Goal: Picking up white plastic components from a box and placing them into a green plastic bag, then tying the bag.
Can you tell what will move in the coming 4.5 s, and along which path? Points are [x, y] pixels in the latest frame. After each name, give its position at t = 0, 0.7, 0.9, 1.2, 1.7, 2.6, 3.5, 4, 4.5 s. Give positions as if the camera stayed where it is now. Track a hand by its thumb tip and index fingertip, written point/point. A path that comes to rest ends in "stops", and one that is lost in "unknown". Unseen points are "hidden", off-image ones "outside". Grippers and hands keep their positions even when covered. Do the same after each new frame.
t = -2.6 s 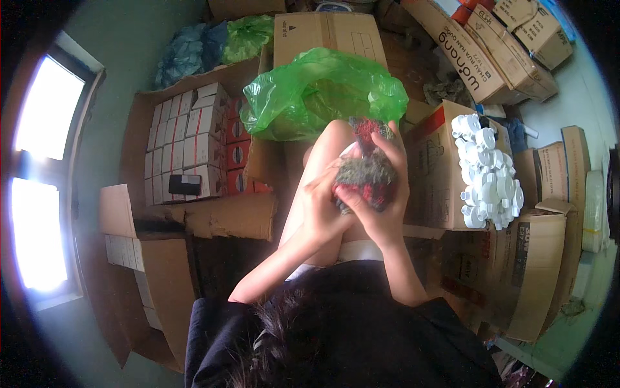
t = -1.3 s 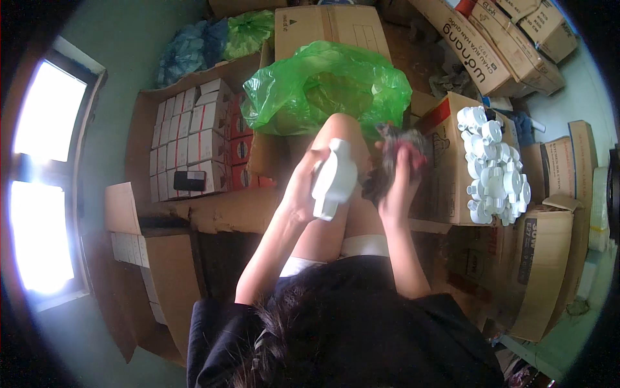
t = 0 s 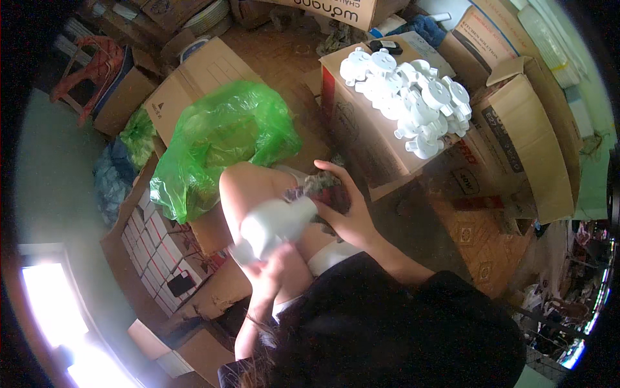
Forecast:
red and grey rag: [325, 191] [325, 216] [314, 216] [339, 133] [383, 76] [397, 124] [368, 199] [266, 179] [280, 184]
white plastic junction box: [274, 227] [291, 199] [289, 198] [348, 88] [393, 55] [394, 60] stops
white plastic junction box: hidden hidden hidden hidden hidden hidden [246, 134] [204, 212] [251, 231]
left hand: [283, 246]/[265, 221] [298, 201]/[281, 190] [294, 202]/[282, 184] [225, 193]/[239, 175] [280, 203]/[265, 180] [210, 168]/[214, 162] [244, 146]/[242, 135] [165, 223]/[192, 189] [198, 241]/[252, 204]
right hand: [311, 203]/[316, 176] [311, 222]/[313, 197] [300, 222]/[303, 203] [345, 106]/[333, 110] [394, 61]/[374, 65] [410, 99]/[391, 97] [371, 173]/[359, 179] [260, 198]/[264, 162] [283, 189]/[273, 169]

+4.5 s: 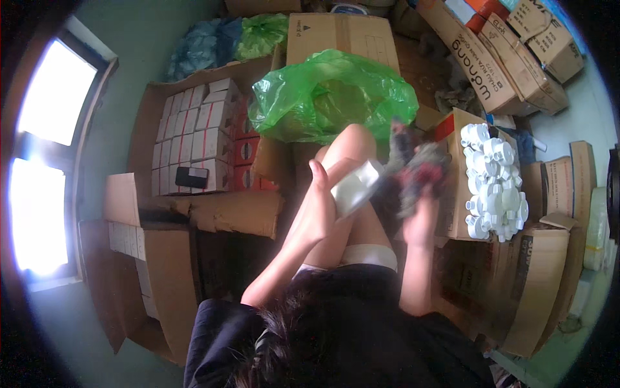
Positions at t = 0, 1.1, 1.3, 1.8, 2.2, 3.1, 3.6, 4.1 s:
red and grey rag: [417, 173] [414, 195] [406, 219] [362, 220] [406, 205] [391, 206] [421, 254] [526, 222]
white plastic junction box: [355, 187] [381, 218] [370, 211] [357, 194] [351, 207] [376, 187] [443, 207] [528, 201]
left hand: [312, 158]/[360, 168] [363, 206]/[369, 184] [350, 188]/[356, 178] [340, 205]/[338, 192] [326, 181]/[356, 176] [369, 180]/[358, 159] [424, 215]/[430, 177] [381, 138]/[381, 123]
right hand: [424, 178]/[412, 158] [410, 200]/[404, 188] [401, 224]/[406, 203] [359, 224]/[372, 198] [385, 213]/[405, 191] [391, 204]/[385, 192] [440, 224]/[418, 225] [521, 217]/[528, 224]

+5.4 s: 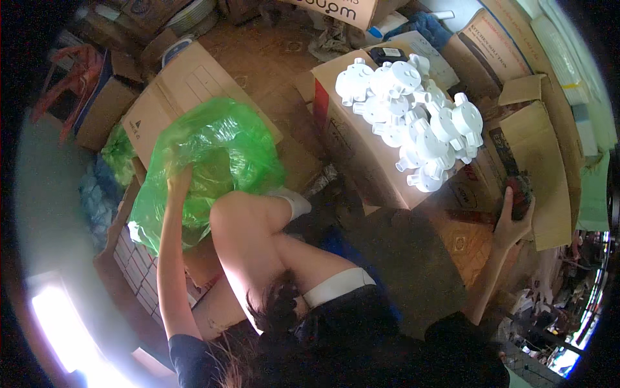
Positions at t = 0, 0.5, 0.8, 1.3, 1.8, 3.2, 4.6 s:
red and grey rag: [518, 197] [286, 253] [223, 293] [253, 279] [257, 300] [250, 259] [248, 306]
white plastic junction box: hidden [188, 254] [219, 320] [240, 339] [230, 315] [249, 292] [242, 288]
left hand: [188, 158]/[185, 149] [165, 263]/[169, 230] [193, 330]/[187, 290] [213, 342]/[188, 292] [204, 321]/[213, 299] [270, 302]/[250, 306] [224, 292]/[238, 276]
right hand: [512, 190]/[526, 187] [276, 270]/[287, 228] [214, 301]/[204, 277] [242, 281]/[241, 263] [246, 323]/[243, 281] [240, 262]/[239, 247] [244, 315]/[232, 285]

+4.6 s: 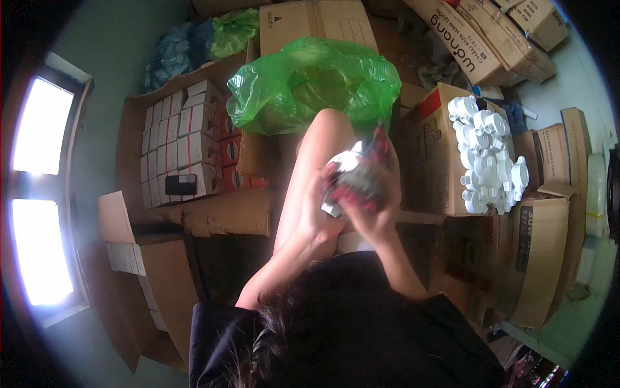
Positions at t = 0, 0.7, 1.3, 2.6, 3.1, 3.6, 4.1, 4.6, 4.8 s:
red and grey rag: [360, 182] [428, 166] [386, 214] [474, 205] [472, 207] [465, 209] [491, 199] [486, 193] [472, 204]
white plastic junction box: [341, 175] [340, 179] [331, 219] [465, 183] [462, 186] [458, 176] [485, 168] [476, 170] [466, 183]
left hand: [321, 167]/[344, 162] [319, 167]/[344, 162] [313, 166]/[354, 182] [349, 160]/[364, 162] [353, 161]/[366, 164] [356, 163]/[369, 165] unknown
right hand: [347, 189]/[361, 155] [417, 168]/[422, 144] [379, 234]/[381, 201] [466, 201]/[477, 202] [467, 203]/[476, 203] [466, 199]/[470, 197] [486, 192]/[495, 190] [478, 189]/[488, 189] [467, 200]/[477, 201]

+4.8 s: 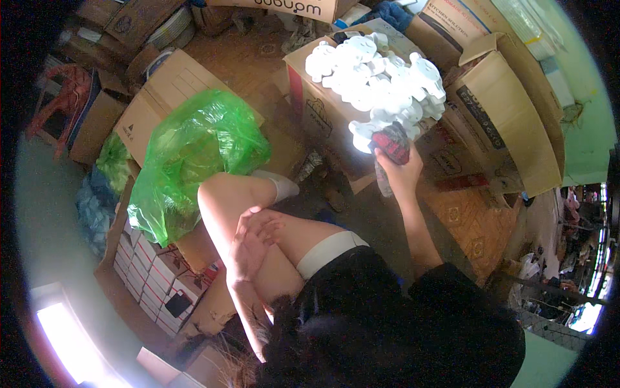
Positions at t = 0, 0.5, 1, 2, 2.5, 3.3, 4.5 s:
red and grey rag: [389, 147] [371, 149] [366, 135] [376, 141] [336, 152] [325, 177] [332, 202]
white plastic junction box: [365, 135] [353, 131] [353, 117] [360, 117] stops
left hand: [240, 226]/[259, 207] [244, 226]/[263, 207] [242, 227]/[260, 208] [237, 229]/[258, 207] [234, 232]/[257, 208] [188, 191]/[189, 183] [181, 140]/[172, 141]
right hand: [380, 149]/[393, 139] [364, 148]/[375, 142] [355, 136]/[369, 138] [364, 144]/[378, 142] [340, 167]/[344, 150] [326, 185]/[329, 169] [330, 211]/[333, 191]

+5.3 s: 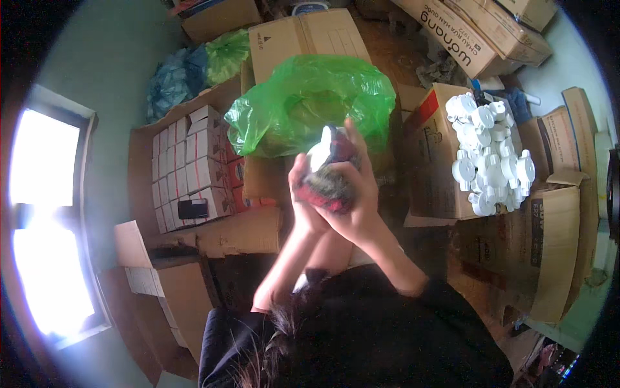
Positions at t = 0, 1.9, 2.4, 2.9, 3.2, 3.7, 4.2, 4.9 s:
red and grey rag: [329, 184] [394, 249] [400, 239] [440, 140] [427, 127] [389, 133] [434, 108] [135, 303]
white plastic junction box: [323, 150] [366, 261] [321, 224] [372, 180] [397, 145] [386, 110] [376, 127] [293, 92]
left hand: [292, 159]/[321, 148] [363, 296]/[352, 236] [290, 227]/[326, 198] [374, 188]/[374, 145] [394, 158]/[404, 129] [373, 101]/[391, 109] [387, 107]/[386, 126] [310, 80]/[327, 85]
right hand: [326, 186]/[339, 162] [393, 244]/[390, 228] [378, 252]/[389, 230] [432, 131]/[432, 114] [414, 120]/[428, 102] [372, 131]/[392, 105] [438, 76]/[434, 77] [139, 233]/[109, 204]

